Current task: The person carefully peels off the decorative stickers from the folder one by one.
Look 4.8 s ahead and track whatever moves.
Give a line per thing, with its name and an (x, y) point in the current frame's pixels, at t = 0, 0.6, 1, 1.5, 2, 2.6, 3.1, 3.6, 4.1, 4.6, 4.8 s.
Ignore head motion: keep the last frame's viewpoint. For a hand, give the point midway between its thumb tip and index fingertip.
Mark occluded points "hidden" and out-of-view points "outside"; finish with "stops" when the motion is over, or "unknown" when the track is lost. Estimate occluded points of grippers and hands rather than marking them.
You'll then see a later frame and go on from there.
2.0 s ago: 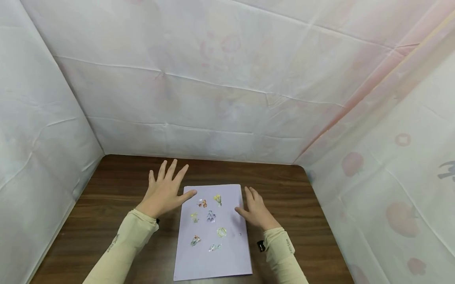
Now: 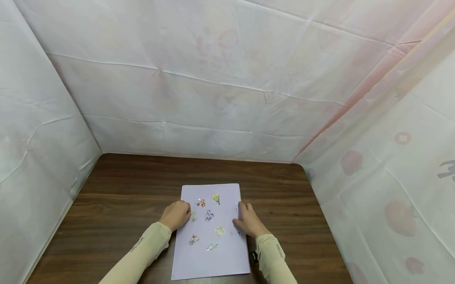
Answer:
small pale green flower sticker: (193, 217) (193, 216) (184, 211) (163, 211) stops
orange-red flower sticker: (200, 203) (200, 203) (200, 203) (200, 203) (200, 203) (200, 203) (202, 203) (202, 203) (192, 198) (167, 198) (166, 197)
left hand: (186, 216) (186, 217) (178, 211) (152, 212) (155, 209) (184, 202) (194, 202) (194, 203) (183, 200) (159, 200) (158, 200)

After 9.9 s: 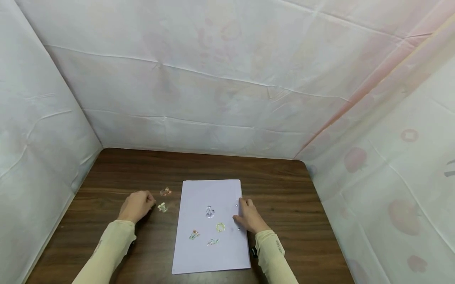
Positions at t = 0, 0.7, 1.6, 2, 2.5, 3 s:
left hand: (150, 204) (202, 205) (207, 209) (206, 208) (206, 208) (201, 209)

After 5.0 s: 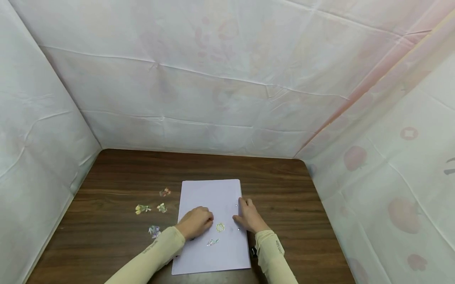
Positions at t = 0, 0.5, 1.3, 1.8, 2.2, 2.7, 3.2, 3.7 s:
left hand: (210, 224) (222, 226) (221, 226) (221, 225) (222, 225) (220, 226) (220, 226) (215, 225)

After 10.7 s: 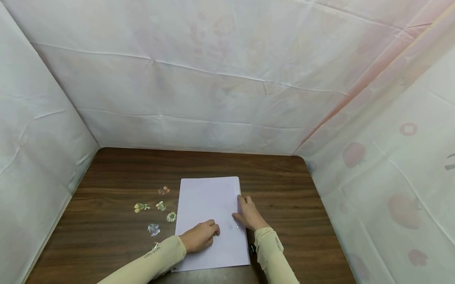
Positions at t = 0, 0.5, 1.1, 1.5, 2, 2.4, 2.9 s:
slender blue-green floral sprig sticker: hidden (212, 235) (163, 228) (135, 236) stops
left hand: (213, 238) (210, 235) (158, 229) (133, 235) (130, 227) (149, 225) (192, 223)

